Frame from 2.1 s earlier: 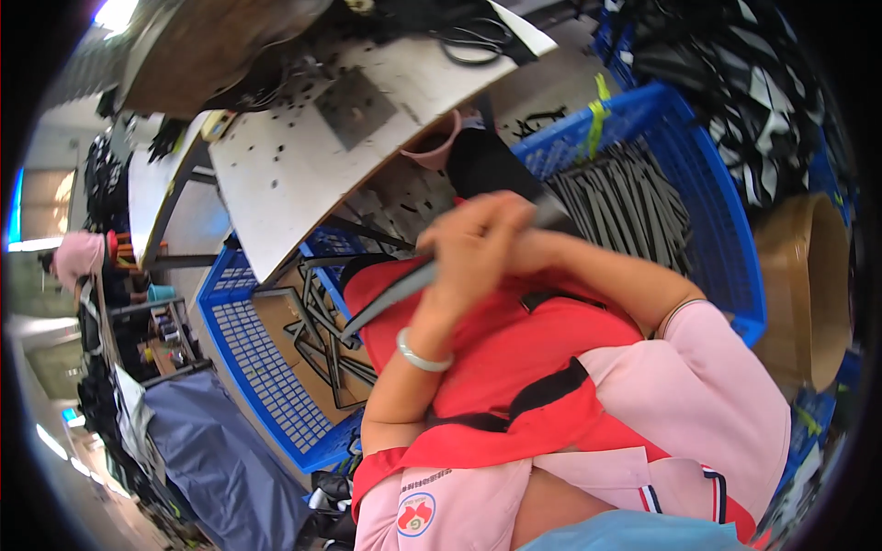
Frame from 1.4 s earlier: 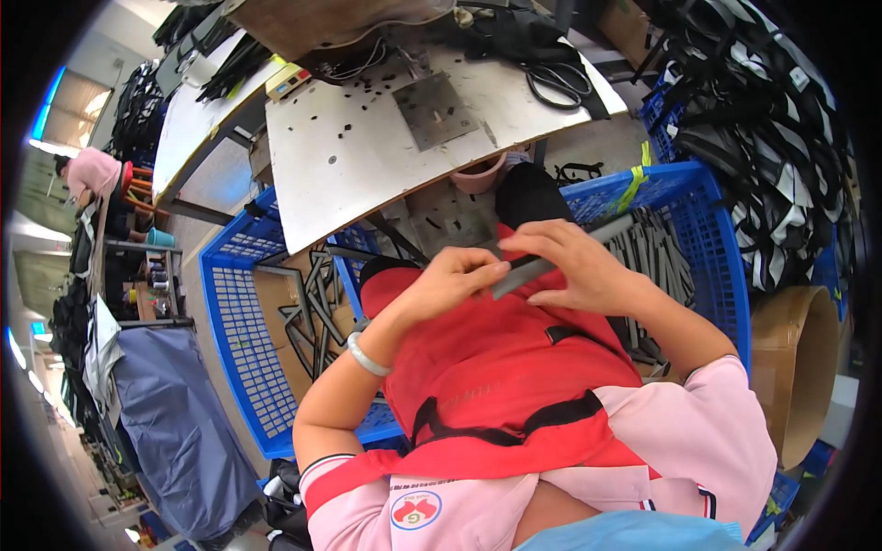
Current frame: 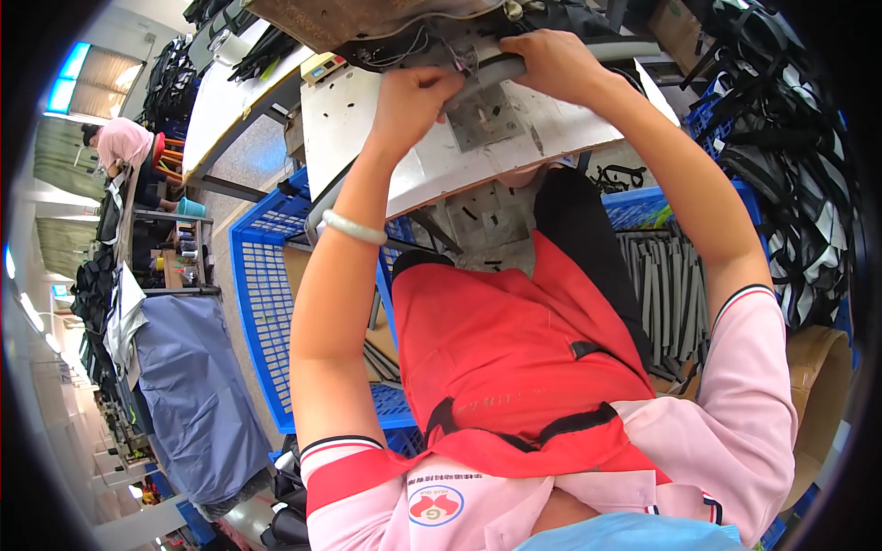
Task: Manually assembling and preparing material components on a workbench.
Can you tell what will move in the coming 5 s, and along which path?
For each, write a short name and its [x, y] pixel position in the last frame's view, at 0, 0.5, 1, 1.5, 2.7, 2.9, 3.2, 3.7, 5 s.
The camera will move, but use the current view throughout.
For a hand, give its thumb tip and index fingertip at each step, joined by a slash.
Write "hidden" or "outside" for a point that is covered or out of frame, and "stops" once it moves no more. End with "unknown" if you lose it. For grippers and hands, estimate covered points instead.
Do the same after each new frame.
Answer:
long chain of gray and black fabric strips: [466, 83] [551, 158] [482, 169] [482, 108] [484, 197] [497, 176] [480, 119] [478, 99] [478, 175]
bunch of cut gray fabric strips: hidden [557, 209] [577, 127] [566, 78] [611, 159] [583, 129] [577, 81] [564, 62] [596, 119]
left hand: [461, 80]/[461, 86] [533, 147]/[530, 141] [481, 166]/[482, 173] [479, 102]/[476, 104] [486, 184]/[488, 194] [493, 189]/[497, 199] [473, 116]/[476, 118] [466, 91]/[469, 95] [462, 174]/[467, 180]
right hand: [519, 74]/[505, 48] [472, 265]/[468, 259] [552, 163]/[550, 109] [557, 105]/[551, 51] [533, 209]/[525, 172] [582, 171]/[570, 110] [576, 118]/[564, 55] [562, 98]/[552, 37] [607, 155]/[586, 95]

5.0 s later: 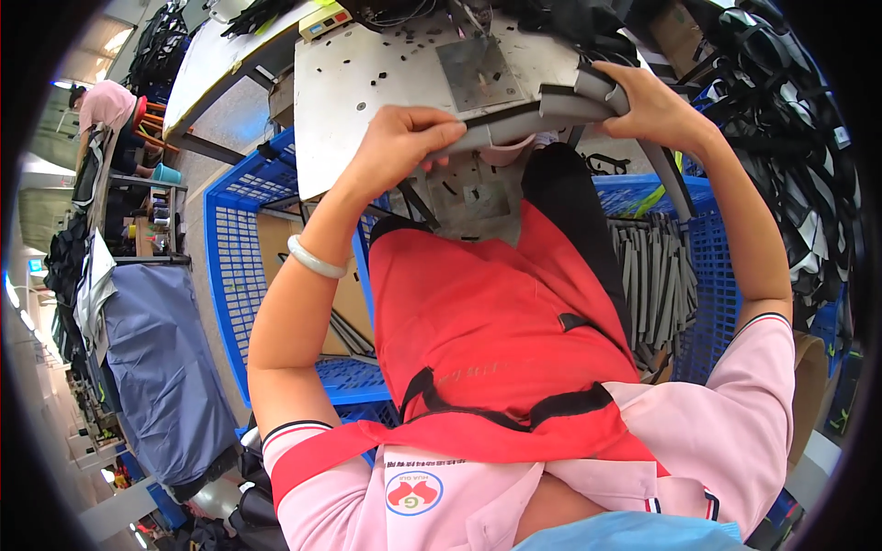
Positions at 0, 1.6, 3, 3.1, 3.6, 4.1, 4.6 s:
long chain of gray and black fabric strips: [477, 134] [383, 71] [411, 128] [521, 189] [514, 284] [525, 259] [488, 94]
bunch of cut gray fabric strips: [599, 94] [666, 86] hidden hidden hidden hidden hidden
left hand: [462, 129]/[465, 137] [389, 51]/[396, 56] [413, 119]/[413, 121] [529, 165]/[528, 167] [510, 290]/[507, 297] [517, 261]/[523, 268] [477, 92]/[472, 94]
right hand: [608, 128]/[591, 71] [641, 57]/[636, 34] [608, 245]/[608, 233] [579, 245]/[578, 220] [587, 248]/[569, 244] [556, 253]/[559, 236] [555, 90]/[558, 68]

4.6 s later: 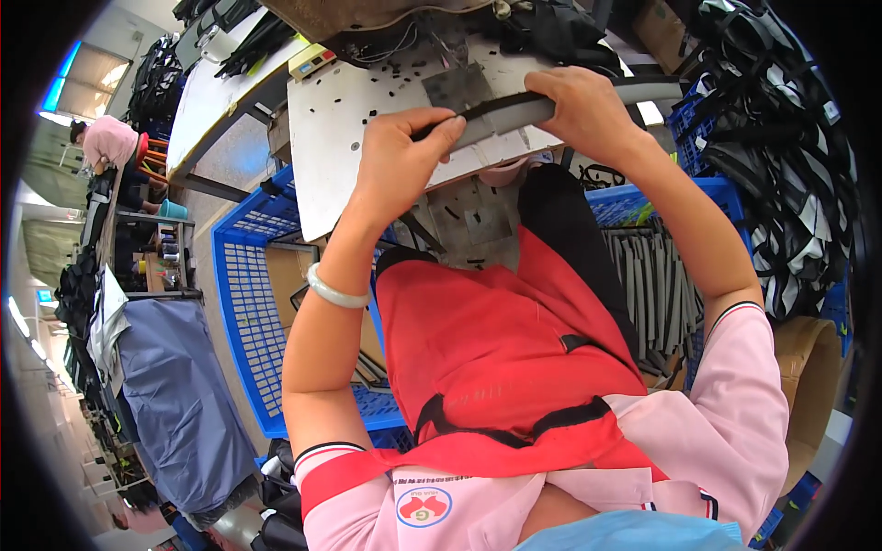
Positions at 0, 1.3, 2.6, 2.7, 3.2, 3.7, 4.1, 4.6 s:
long chain of gray and black fabric strips: [471, 127] [403, 136] [463, 179] [462, 176] [466, 176] [441, 84] [460, 181] [486, 239]
black-handled scissors: hidden [590, 89] [531, 207] [532, 205] [542, 201] [563, 85] [574, 100] [574, 100]
bunch of cut gray fabric strips: hidden [632, 89] [557, 218] [558, 219] [561, 207] [589, 93] [579, 193] [543, 185]
left hand: [460, 127]/[456, 129] [406, 116]/[414, 124] [462, 164]/[465, 157] [458, 160]/[461, 152] [467, 160]/[467, 154] [439, 70]/[434, 68] [497, 127]/[491, 132] [473, 240]/[480, 231]
right hand: [538, 113]/[539, 91] [591, 79]/[600, 63] [532, 253]/[538, 198] [532, 253]/[540, 194] [529, 227]/[541, 206] [570, 98]/[577, 75] [532, 201]/[505, 185] [522, 195]/[525, 181]

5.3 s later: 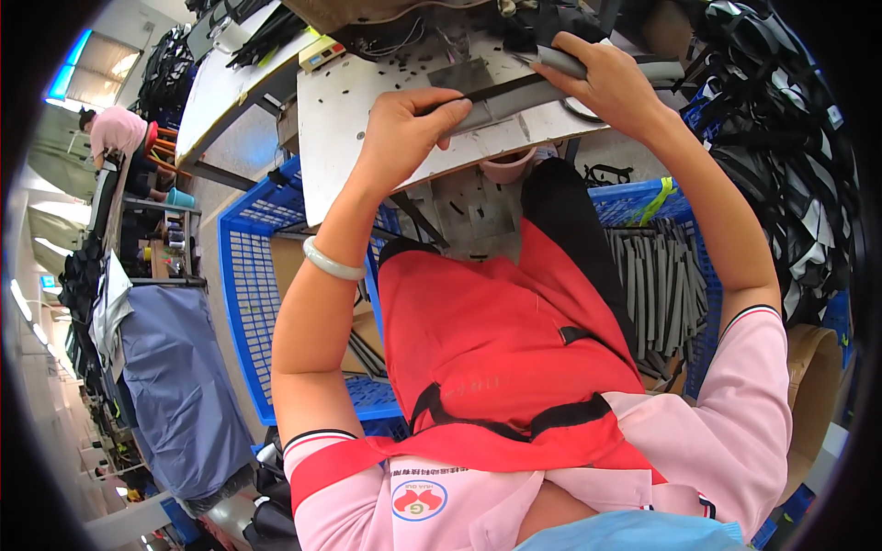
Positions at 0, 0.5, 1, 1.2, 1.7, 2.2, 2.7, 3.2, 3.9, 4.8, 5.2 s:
long chain of gray and black fabric strips: [480, 107] [470, 81] [420, 106] [473, 183] [521, 196] [502, 207] [499, 145] [476, 85] [398, 122] [481, 133] [468, 93]
bunch of cut gray fabric strips: [572, 65] [555, 45] [563, 53] [554, 213] [546, 228] [583, 162] [587, 111] [566, 62] [568, 70] [614, 110] [602, 84]
left hand: [470, 105]/[466, 106] [458, 78]/[458, 81] [430, 83]/[434, 87] [515, 126]/[506, 122] [544, 161]/[537, 154] [487, 211]/[496, 193] [486, 141]/[488, 145] [467, 81]/[463, 83] [419, 78]/[425, 82] [449, 135]/[445, 134] [434, 97]/[432, 99]
right hand: [544, 69]/[564, 56] [525, 46]/[539, 32] [538, 76]/[553, 53] [510, 293]/[467, 252] [473, 270]/[460, 257] [580, 176]/[566, 149] [587, 134]/[573, 89] [560, 89]/[551, 40] [577, 95]/[566, 70] [593, 134]/[592, 70] [572, 98]/[566, 44]

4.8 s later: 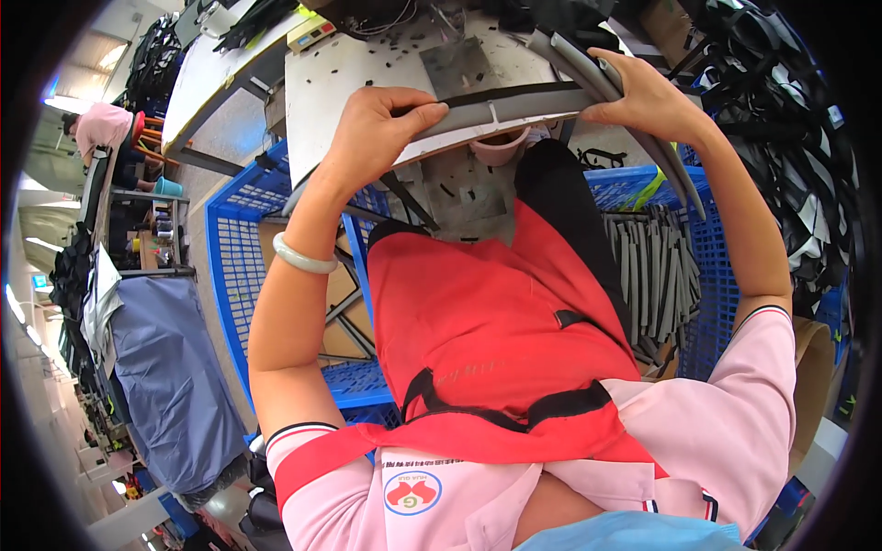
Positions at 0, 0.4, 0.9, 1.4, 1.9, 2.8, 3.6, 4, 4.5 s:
long chain of gray and black fabric strips: [475, 109] [462, 70] [451, 50] [495, 142] [470, 138] [457, 46] [384, 116] [382, 114] [439, 283]
bunch of cut gray fabric strips: [613, 90] [601, 63] [586, 39] [550, 192] [595, 106] [592, 47] [658, 250] [628, 266] hidden
left hand: [442, 110]/[437, 110] [426, 73]/[424, 76] [417, 53]/[418, 57] [501, 120]/[496, 126] [459, 136]/[460, 136] [445, 43]/[450, 47] [389, 101]/[387, 103] [384, 102]/[383, 104] [636, 276]/[632, 268]
right hand: [592, 112]/[591, 49] [570, 76]/[564, 23] [553, 49]/[546, 19] [482, 227]/[461, 219] [590, 136]/[570, 84] [569, 55]/[550, 20] [645, 249]/[644, 243] [607, 276]/[623, 256] [500, 302]/[481, 273]

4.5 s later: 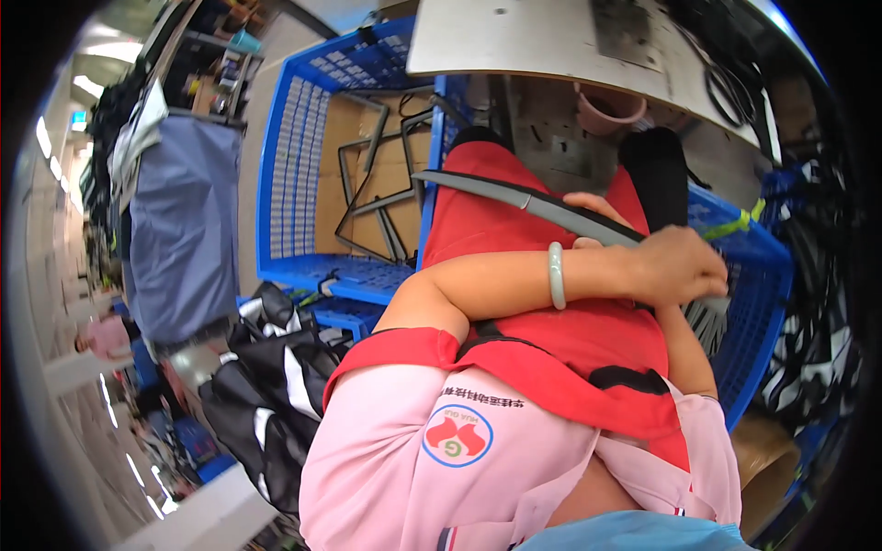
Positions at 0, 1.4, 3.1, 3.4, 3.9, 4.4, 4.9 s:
long chain of gray and black fabric strips: [537, 204] [628, 76] [647, 11] [559, 84] [612, 89] [643, 32] [643, 23]
single cut gray fabric strip: hidden hidden hidden [693, 124] [717, 117] [738, 77] [734, 65]
left hand: [716, 293]/[713, 284] [633, 61]/[632, 85] [645, 5]/[641, 11] [634, 40]/[624, 36] [604, 78]/[597, 96] [636, 21]/[627, 26] [636, 11]/[629, 14]
right hand: [587, 251]/[576, 216] [676, 93]/[687, 78] [691, 43]/[691, 15] [650, 119]/[648, 101] [690, 121]/[700, 82] [715, 78]/[722, 41] [713, 66]/[721, 30]

